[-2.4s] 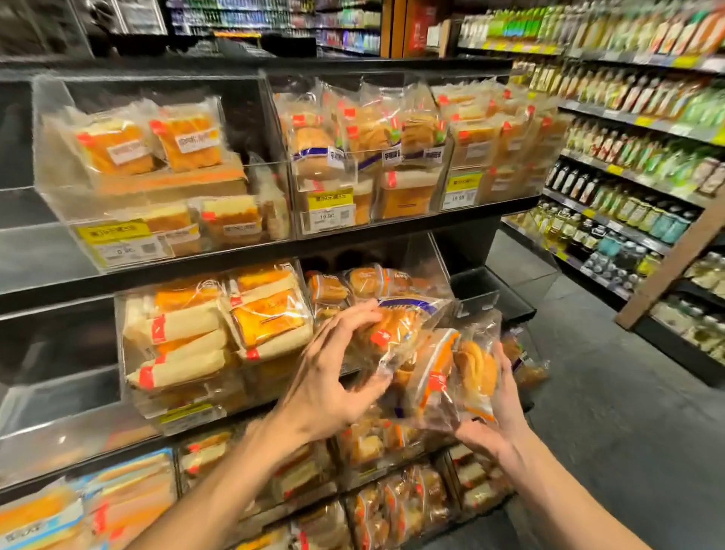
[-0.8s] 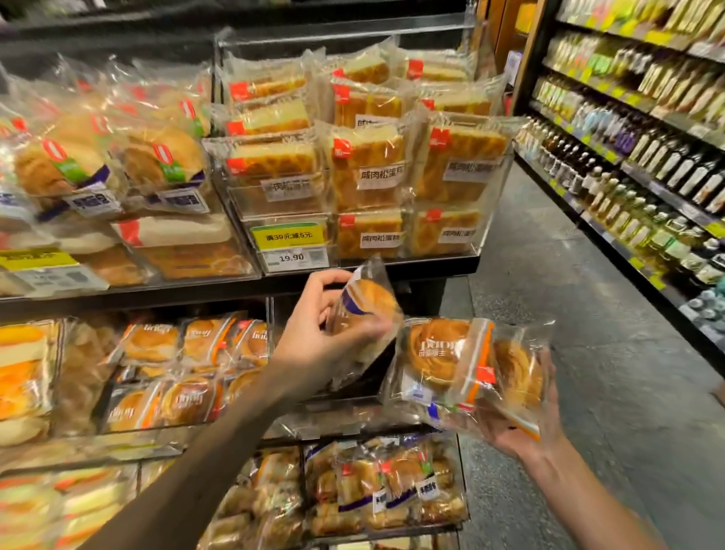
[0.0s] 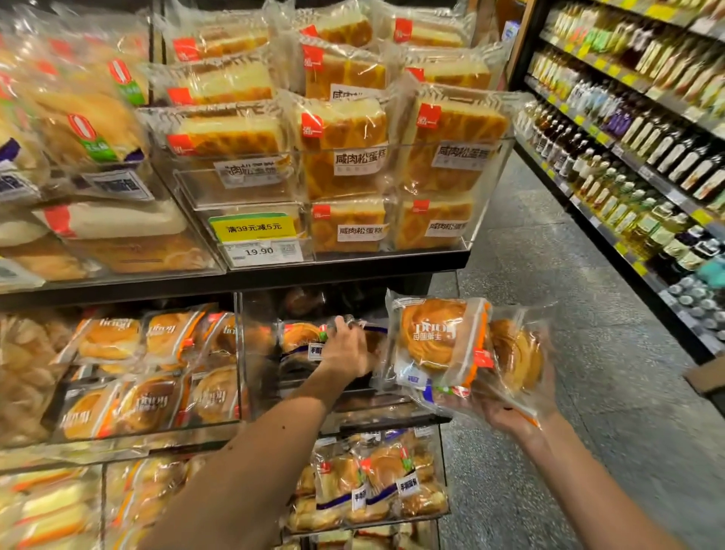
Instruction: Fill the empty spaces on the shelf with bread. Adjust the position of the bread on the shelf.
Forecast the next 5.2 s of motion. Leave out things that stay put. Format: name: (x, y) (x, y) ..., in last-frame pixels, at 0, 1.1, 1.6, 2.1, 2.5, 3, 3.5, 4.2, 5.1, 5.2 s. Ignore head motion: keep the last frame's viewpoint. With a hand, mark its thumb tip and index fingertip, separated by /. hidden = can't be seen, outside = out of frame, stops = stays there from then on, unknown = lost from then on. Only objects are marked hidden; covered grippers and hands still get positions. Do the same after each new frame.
blue-striped bread packet: (308, 339) hidden hidden hidden hidden hidden (308, 357) stops
orange-striped bread packet: (439, 337) (269, 416) (109, 412) (184, 348) (223, 330) (218, 324) stops
orange-striped bread packet: (512, 357) (332, 401) (192, 400) (190, 403) (216, 392) (190, 401) (42, 414) (99, 393) (77, 331) (84, 329)
blue-striped bread packet: (419, 381) hidden (124, 450) (149, 400) (175, 399) (136, 409) outside outside outside outside
left hand: (364, 348)/(353, 329) (291, 451)/(274, 372) (117, 463)/(101, 381) (193, 383)/(187, 323) (218, 346)/(224, 298) (183, 337)/(199, 330) (21, 396)/(74, 362) outside outside outside
right hand: (528, 330)/(463, 329) (325, 366)/(282, 389) (191, 358)/(185, 366) (154, 394)/(226, 355) (197, 370)/(241, 345) (204, 355)/(196, 361) (13, 366)/(61, 375) (77, 373)/(111, 374) (60, 336)/(129, 316) (82, 342)/(126, 312)

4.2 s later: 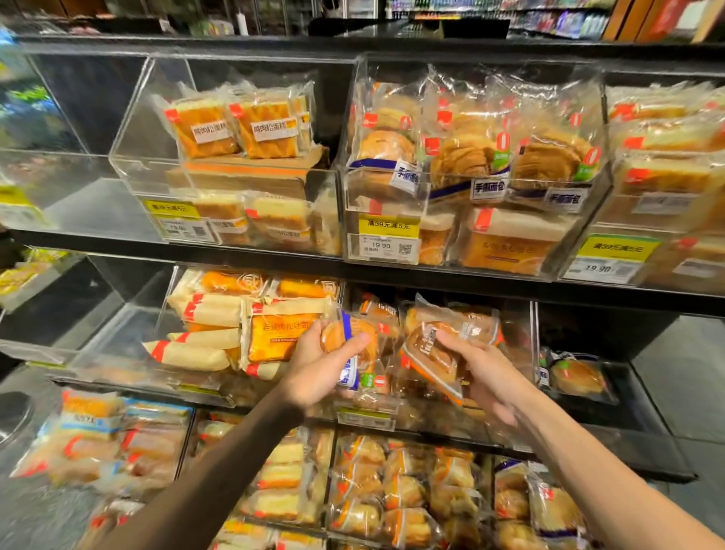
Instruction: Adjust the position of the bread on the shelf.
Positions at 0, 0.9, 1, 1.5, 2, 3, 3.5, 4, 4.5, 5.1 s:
orange-striped bread packet: (436, 357) (377, 307) (376, 306) (376, 309) (376, 309) (376, 309) (376, 309) hidden hidden hidden
blue-striped bread packet: (355, 352) (329, 354) (332, 354) (358, 341) (579, 365) (625, 372) (632, 370) outside hidden hidden
left hand: (372, 333)/(351, 322) (343, 337)/(320, 317) (343, 337)/(322, 317) (361, 318)/(354, 315) (547, 337)/(547, 349) (606, 367)/(592, 359) (609, 372)/(596, 359) (538, 356)/(523, 343) unknown
right hand: (432, 336)/(425, 346) (375, 308)/(404, 304) (379, 317)/(400, 300) (404, 314)/(411, 334) (597, 381)/(584, 368) (639, 380)/(632, 358) (617, 389)/(627, 367) (526, 415)/(523, 370) unknown

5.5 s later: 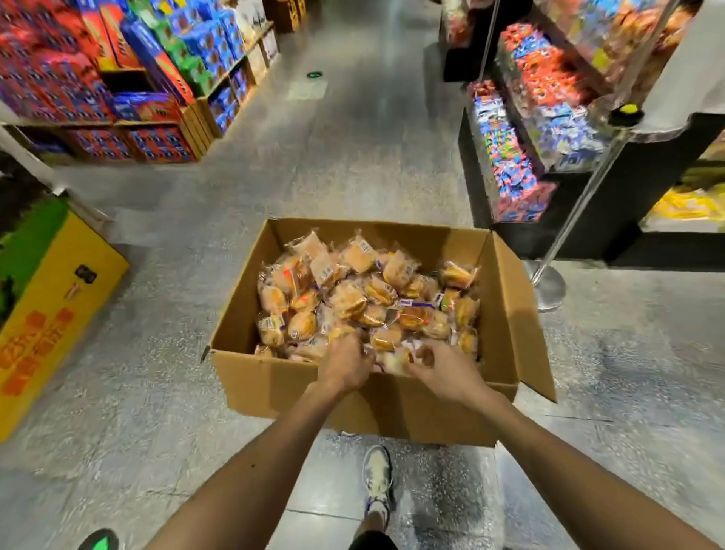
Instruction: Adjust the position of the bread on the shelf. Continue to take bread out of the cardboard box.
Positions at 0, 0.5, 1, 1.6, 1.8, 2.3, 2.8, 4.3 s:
blue-striped bread packet: hidden hidden (355, 302) (349, 291) (358, 281) (424, 268) outside hidden
orange-striped bread packet: hidden (402, 272) (402, 272) (398, 278) (405, 277) (516, 307) outside hidden
orange-striped bread packet: hidden hidden hidden hidden hidden (464, 277) outside hidden
left hand: (376, 353)/(372, 339) (362, 310)/(353, 282) (361, 316)/(354, 282) (365, 295)/(347, 278) (370, 291)/(355, 276) (426, 264)/(433, 261) outside unknown
right hand: (408, 365)/(416, 357) (381, 294)/(383, 271) (378, 305)/(367, 268) (378, 281)/(391, 273) (399, 256)/(408, 260) (513, 268)/(494, 274) unknown

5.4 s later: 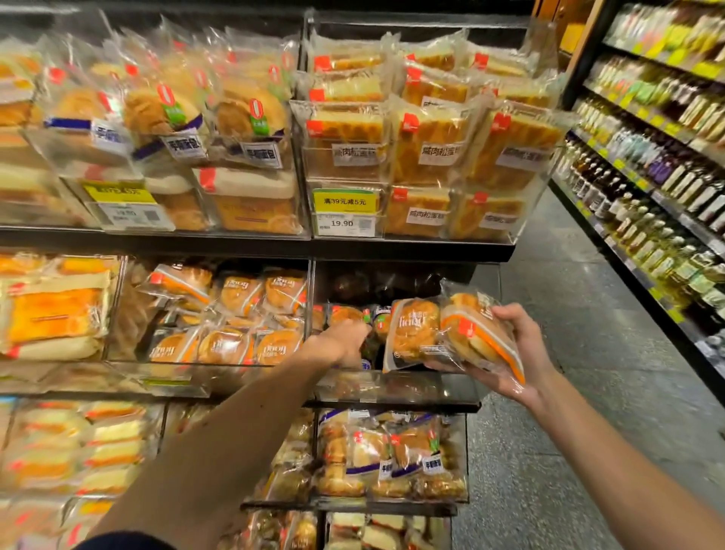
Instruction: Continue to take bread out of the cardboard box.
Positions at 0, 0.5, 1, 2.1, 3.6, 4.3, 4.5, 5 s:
orange-striped bread packet: (481, 335) (406, 343) (262, 344) (221, 279) hidden (230, 281) hidden hidden
orange-striped bread packet: (413, 332) (343, 342) (201, 341) (145, 327) (178, 277) (169, 273) (162, 269) hidden
left hand: (353, 355)/(364, 340) (352, 330)/(345, 324) (196, 327)/(199, 309) (146, 316)/(145, 307) (163, 308)/(147, 257) (125, 274)/(137, 265) (134, 273)/(141, 258) outside
right hand: (480, 310)/(439, 307) (414, 321)/(383, 322) (271, 324)/(277, 329) (223, 287)/(256, 269) (184, 276)/(215, 268) (161, 256)/(209, 258) (156, 270)/(207, 263) outside

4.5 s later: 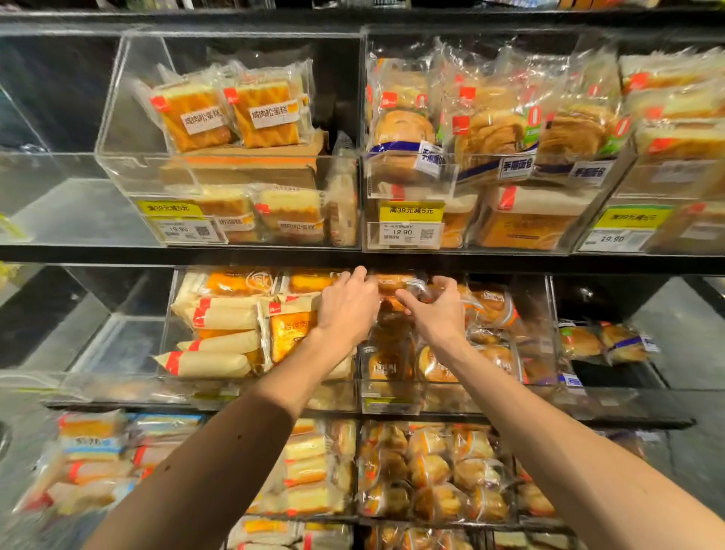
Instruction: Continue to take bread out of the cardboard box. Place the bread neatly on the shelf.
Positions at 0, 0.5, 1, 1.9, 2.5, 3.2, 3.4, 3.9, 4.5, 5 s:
left hand: (372, 290)/(370, 274) (183, 292)/(169, 279) unknown
right hand: (395, 287)/(430, 279) (219, 338)/(235, 282) unknown

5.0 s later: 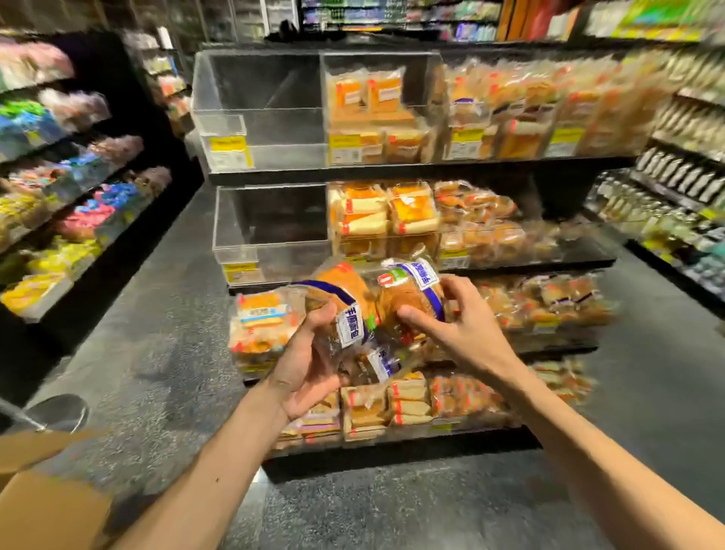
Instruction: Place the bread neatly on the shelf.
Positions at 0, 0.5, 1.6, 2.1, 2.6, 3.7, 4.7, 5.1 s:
blue-striped bread packet: (410, 295) (664, 261) (608, 201) (596, 210) (612, 187) hidden hidden hidden
blue-striped bread packet: (338, 304) (576, 265) (577, 183) (583, 193) (584, 187) (603, 195) (587, 198) (576, 214)
blue-striped bread packet: (374, 361) (598, 318) (609, 203) (612, 210) (611, 207) (612, 206) (613, 216) (613, 216)
left hand: (348, 314)/(368, 315) (570, 264)/(597, 286) (571, 183)/(594, 193) (585, 188)/(593, 202) (592, 182)/(592, 201) (605, 174)/(597, 186) (590, 190)/(579, 185) (580, 216)/(565, 205)
right hand: (399, 312)/(418, 287) (622, 283)/(634, 267) (590, 223)/(589, 207) (586, 241)/(568, 228) (587, 228)/(589, 233) (617, 216)/(608, 198) (604, 192)/(593, 206) (585, 218)/(579, 209)

